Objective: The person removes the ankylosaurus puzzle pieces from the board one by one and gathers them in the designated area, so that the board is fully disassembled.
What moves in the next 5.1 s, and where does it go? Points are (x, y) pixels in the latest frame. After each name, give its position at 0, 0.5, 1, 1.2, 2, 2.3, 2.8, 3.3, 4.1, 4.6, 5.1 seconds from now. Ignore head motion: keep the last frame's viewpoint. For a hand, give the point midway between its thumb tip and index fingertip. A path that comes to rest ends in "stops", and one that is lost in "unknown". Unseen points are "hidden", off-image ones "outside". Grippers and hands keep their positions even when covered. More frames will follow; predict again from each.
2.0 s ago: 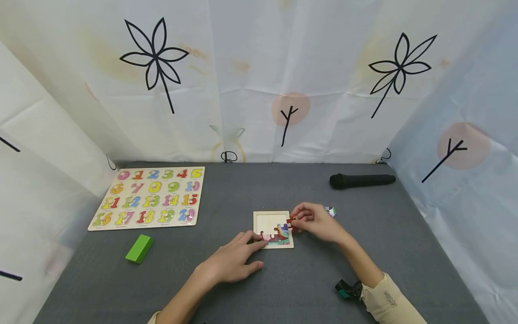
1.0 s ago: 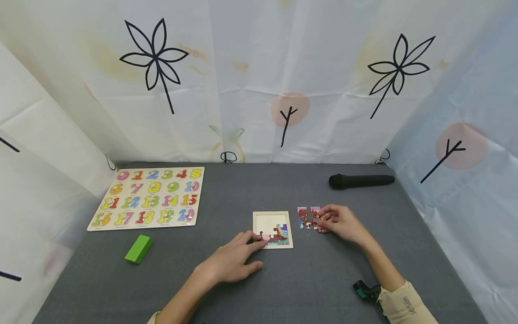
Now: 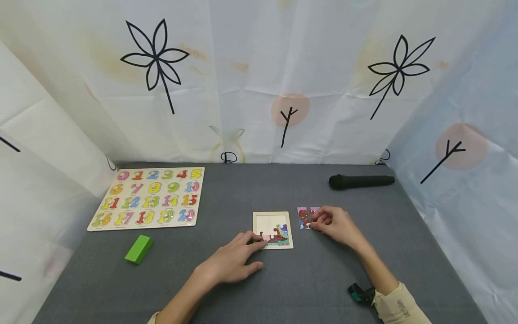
blue and orange puzzle piece: (282, 230) (282, 230) (282, 230) (280, 230) (283, 227) (284, 227) (283, 228) (303, 221) (330, 222) stops
right hand: (312, 224) (299, 229) (282, 229) (278, 230) (277, 231) (278, 229) (282, 229) (302, 220) (328, 221) stops

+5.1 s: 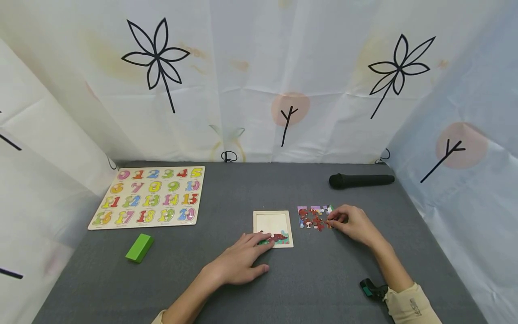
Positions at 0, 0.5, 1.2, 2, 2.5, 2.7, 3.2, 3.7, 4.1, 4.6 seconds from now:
teal and maroon corner puzzle piece: hidden hidden hidden (262, 237) (262, 237) (262, 237) (263, 238) (263, 238) (263, 236) (277, 231)
left hand: (271, 257) (271, 256) (271, 256) (275, 263) (276, 268) (275, 269) stops
right hand: (329, 222) (329, 208) (328, 207) (296, 217) (266, 227) (261, 231) (260, 236) (261, 236) (261, 232) (277, 227)

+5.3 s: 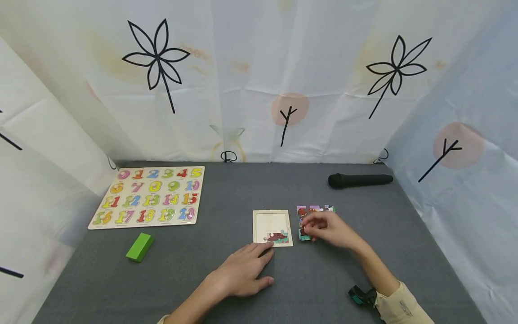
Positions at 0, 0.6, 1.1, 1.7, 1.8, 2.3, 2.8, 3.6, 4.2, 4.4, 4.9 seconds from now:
maroon, pink and teal edge puzzle piece: (273, 238) (273, 238) (273, 238) (273, 238) (273, 238) (273, 238) (273, 238) (274, 239) (275, 236) (280, 234) (305, 232)
right hand: (303, 230) (305, 234) (306, 235) (301, 234) (299, 234) (284, 232) (269, 233) (267, 238) (270, 232) (277, 230) (301, 230)

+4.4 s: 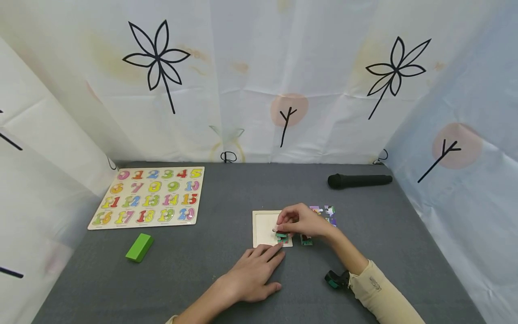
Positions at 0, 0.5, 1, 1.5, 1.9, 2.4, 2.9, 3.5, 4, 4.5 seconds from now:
maroon, pink and teal edge puzzle piece: (280, 234) (304, 233) (318, 234) (321, 237) stops
left hand: (284, 273) (284, 273) (283, 271) (284, 271) (283, 271) (283, 271) (282, 269) (281, 264) (271, 255) (256, 245)
right hand: (277, 230) (301, 231) (315, 231) (318, 236) (318, 237) (317, 237) (309, 236) (288, 236) (279, 238) (280, 238)

